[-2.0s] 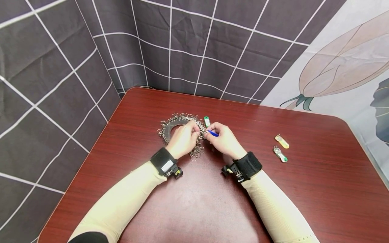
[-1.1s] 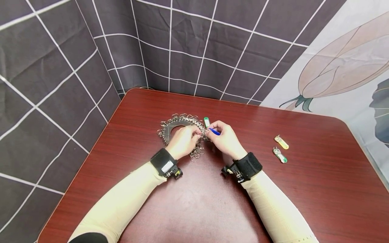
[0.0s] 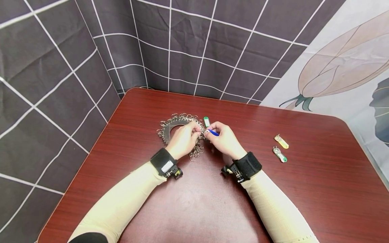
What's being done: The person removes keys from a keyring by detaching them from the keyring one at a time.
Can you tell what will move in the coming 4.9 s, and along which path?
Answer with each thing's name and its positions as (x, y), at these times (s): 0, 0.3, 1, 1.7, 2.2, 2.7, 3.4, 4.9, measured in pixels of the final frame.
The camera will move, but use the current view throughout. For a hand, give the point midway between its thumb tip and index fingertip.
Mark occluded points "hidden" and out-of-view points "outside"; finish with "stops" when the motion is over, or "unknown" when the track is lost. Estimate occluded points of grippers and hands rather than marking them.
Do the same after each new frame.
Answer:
key with blue tag: (213, 133) (213, 132) (213, 133) (213, 133) (214, 132) (212, 133) (216, 132) (253, 151)
left hand: (202, 132) (202, 134) (200, 130) (202, 133) (202, 133) (200, 132) (203, 136) (192, 141)
right hand: (209, 133) (209, 133) (208, 134) (209, 133) (210, 132) (208, 133) (211, 133) (254, 147)

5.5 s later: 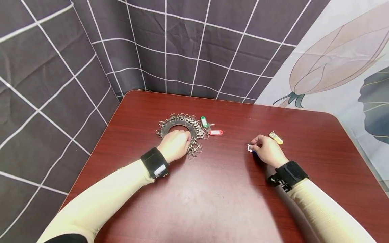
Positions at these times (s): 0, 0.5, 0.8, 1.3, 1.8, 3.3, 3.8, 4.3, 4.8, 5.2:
key with red tag: (216, 132) (216, 132) (216, 132) (214, 133) (214, 134) (212, 136) (212, 137) stops
left hand: (189, 142) (194, 137) (202, 134) (207, 136) (205, 139) (205, 142) (204, 139) (204, 141) (206, 140) (204, 136)
right hand: (255, 146) (239, 138) (224, 135) (214, 134) (213, 136) (215, 139) (216, 143) (216, 140) (215, 139) (212, 139)

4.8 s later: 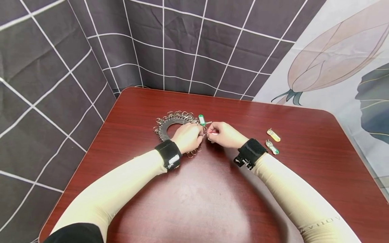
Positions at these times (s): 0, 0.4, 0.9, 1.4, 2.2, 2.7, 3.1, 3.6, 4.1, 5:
left hand: (204, 137) (202, 133) (200, 129) (199, 128) (198, 127) (199, 128) (201, 129) (198, 131) (200, 133) (200, 127)
right hand: (212, 136) (210, 136) (205, 137) (201, 137) (204, 135) (203, 131) (203, 132) (205, 130) stops

